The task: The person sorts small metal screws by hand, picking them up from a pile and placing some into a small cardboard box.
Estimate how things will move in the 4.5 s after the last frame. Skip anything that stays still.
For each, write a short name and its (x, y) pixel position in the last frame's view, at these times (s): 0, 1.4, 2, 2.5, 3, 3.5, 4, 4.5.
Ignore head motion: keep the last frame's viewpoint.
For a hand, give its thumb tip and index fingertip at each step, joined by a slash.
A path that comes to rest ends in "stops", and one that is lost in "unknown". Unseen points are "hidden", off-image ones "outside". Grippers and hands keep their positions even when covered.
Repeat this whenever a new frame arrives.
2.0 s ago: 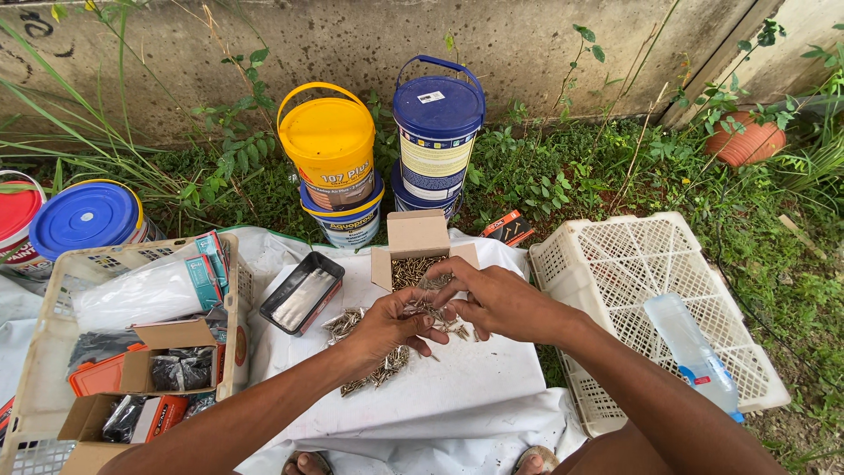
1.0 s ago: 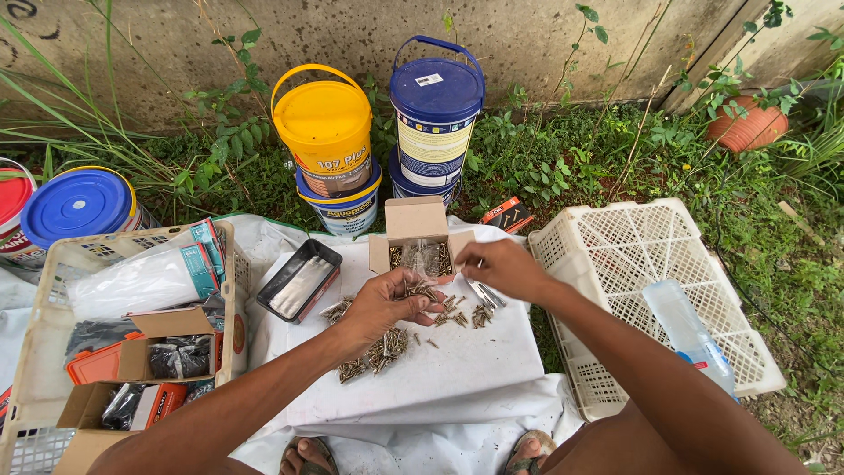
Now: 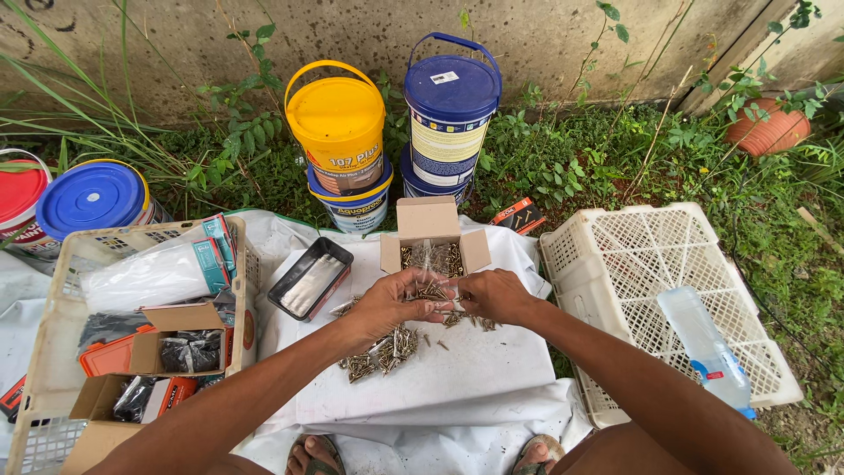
small clear plastic bag of screws: (429, 284) (442, 291) (441, 297) (441, 300) (435, 293) stops
small brass screw: hidden (476, 251) (468, 270) (458, 273) hidden hidden hidden hidden
left hand: (438, 305)/(446, 282) (443, 318)/(453, 298) (445, 321)/(457, 297) (445, 324)/(458, 298) (439, 315)/(449, 289) (436, 313)/(444, 287) (430, 310)/(439, 286) (433, 316)/(444, 288)
right hand: (465, 303)/(465, 298) (471, 257)/(467, 258) (467, 272)/(464, 271) (463, 273)/(470, 289) (474, 290)/(476, 287) (467, 310)/(466, 307) (462, 290)/(464, 288) (470, 262)/(464, 258)

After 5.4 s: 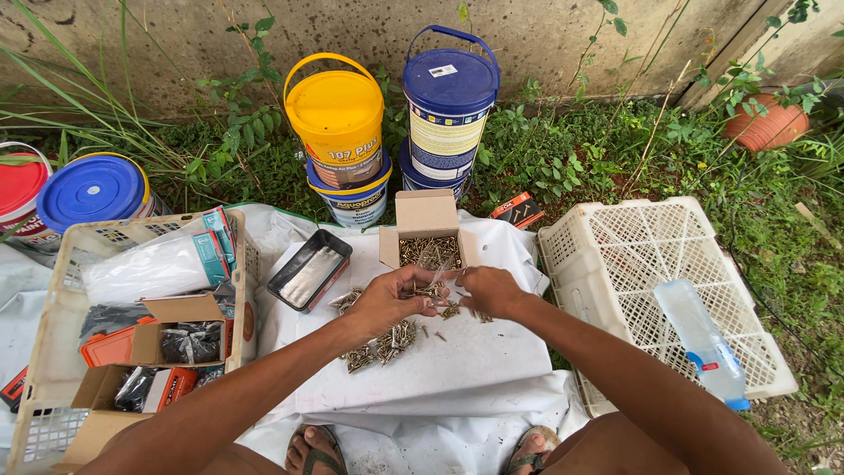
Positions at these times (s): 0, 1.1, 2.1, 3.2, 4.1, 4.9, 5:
right hand: (462, 302)/(463, 293) (459, 280)/(454, 274) (454, 260)/(453, 248) (461, 310)/(457, 302) (454, 255)/(441, 246) (462, 246)/(453, 240) (459, 273)/(450, 265)

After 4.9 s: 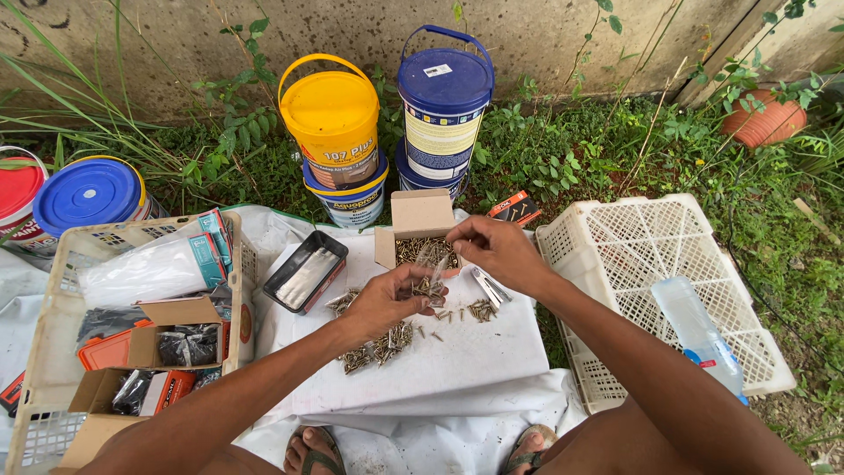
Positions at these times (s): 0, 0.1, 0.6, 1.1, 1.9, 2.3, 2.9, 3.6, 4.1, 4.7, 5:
small brass screw: hidden hidden hidden hidden hidden (453, 238) (440, 271) hidden hidden hidden hidden
left hand: (429, 303)/(437, 276) (427, 300)/(434, 276) (422, 301)/(429, 278) (422, 303)/(430, 279) (421, 302)/(430, 279) (423, 301)/(430, 276) (433, 307)/(443, 281) (439, 307)/(450, 276) (431, 282)/(442, 271) (428, 277)/(434, 261) (437, 298)/(440, 261)
right hand: (457, 246)/(449, 240) (455, 273)/(447, 265) (453, 318)/(448, 311) (459, 313)/(459, 304) (447, 277)/(446, 277) (458, 239)/(456, 234) (446, 270)/(445, 265) (451, 270)/(450, 275) (455, 274)/(445, 274) (457, 279)/(445, 277) (448, 289)/(434, 277)

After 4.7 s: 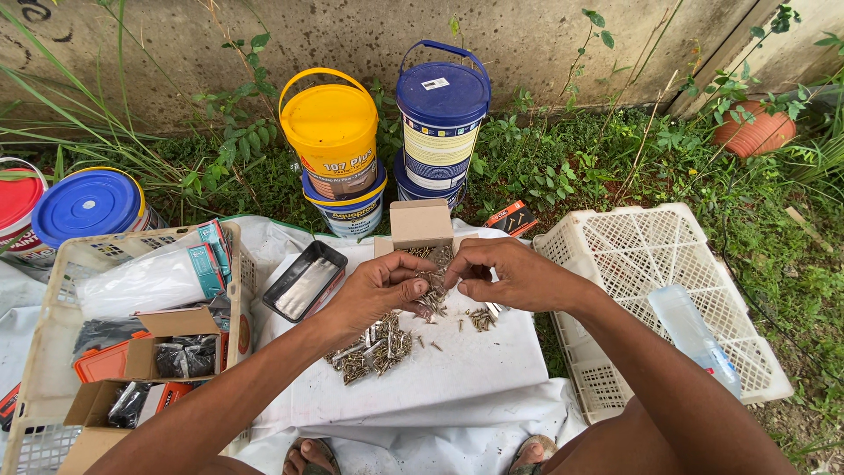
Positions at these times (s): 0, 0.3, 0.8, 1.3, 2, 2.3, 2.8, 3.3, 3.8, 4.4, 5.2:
small clear plastic bag of screws: (431, 292) (432, 291) (432, 291) (434, 280) (434, 280) (437, 281) (437, 282) (439, 278) (430, 283) (427, 287) (424, 266)
left hand: (427, 286)/(433, 270) (436, 306)/(439, 270) (423, 281)/(430, 269) (432, 297)/(436, 269) (428, 285)/(434, 271) (427, 293)/(431, 269) (435, 315)/(438, 274) (433, 291)/(435, 263) (426, 273)/(427, 278) (420, 262)/(425, 268) (419, 267)/(425, 246)
right hand: (456, 287)/(444, 286) (447, 297)/(433, 285) (448, 300)/(438, 290) (442, 283)/(428, 281) (443, 281)/(428, 281) (439, 282)/(436, 286) (444, 272)/(442, 269) (447, 274)/(449, 287) (447, 283)/(433, 292) (439, 294)/(435, 289) (440, 273)/(425, 274)

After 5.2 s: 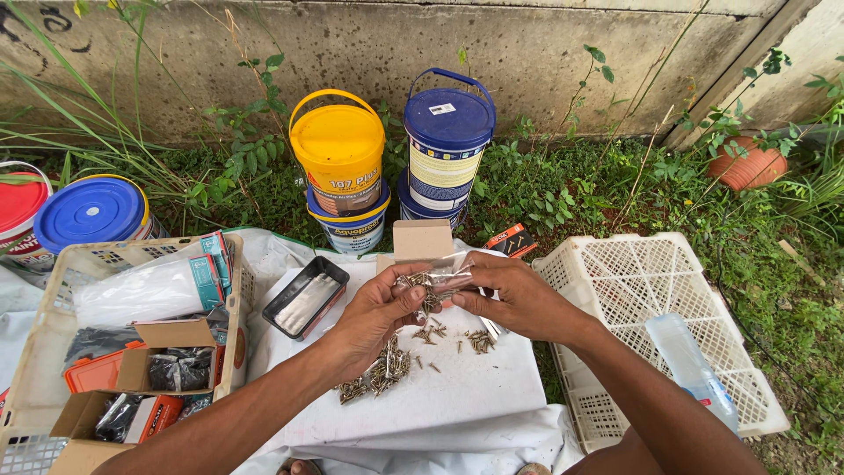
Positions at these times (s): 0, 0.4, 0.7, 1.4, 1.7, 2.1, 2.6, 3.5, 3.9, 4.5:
small clear plastic bag of screws: (430, 286) (432, 283) (434, 287) (420, 287) (412, 297) (418, 289) (404, 275) (416, 301) (430, 302) (424, 299)
left hand: (425, 287)/(431, 266) (419, 288)/(425, 270) (422, 292)/(428, 278) (407, 283)/(416, 264) (400, 292)/(418, 278) (402, 269)/(423, 269) (386, 255)/(406, 254) (394, 293)/(415, 287) (407, 292)/(428, 286) (419, 307)/(437, 289)
right hand: (447, 294)/(432, 294) (443, 303)/(429, 294) (459, 303)/(437, 285) (447, 344)/(435, 325) (435, 349)/(429, 329) (442, 335)/(437, 322) (447, 336)/(451, 330) (464, 274)/(459, 269) (468, 284)/(465, 278) (453, 275)/(446, 269)

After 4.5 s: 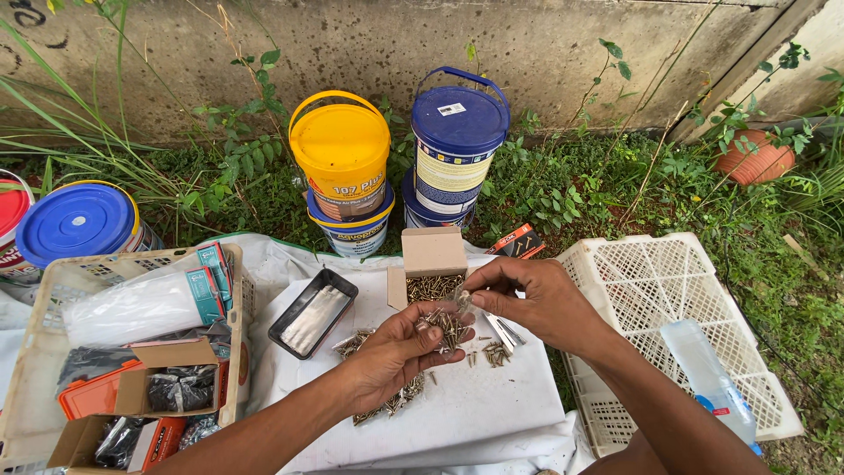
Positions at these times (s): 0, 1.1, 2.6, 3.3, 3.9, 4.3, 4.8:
small clear plastic bag of screws: (444, 322) (432, 299) (422, 295) (412, 287) (453, 317) (451, 316) (441, 303)
left hand: (441, 332)/(457, 309) (436, 322)/(442, 293) (437, 314)/(437, 286) (427, 307)/(427, 274) (461, 343)/(465, 303) (460, 343)/(464, 301) (446, 327)/(448, 293)
right hand: (476, 297)/(467, 289) (480, 306)/(467, 284) (473, 345)/(467, 339) (486, 308)/(474, 300) (482, 286)/(478, 275) (478, 290)/(473, 280) (481, 275)/(476, 273)

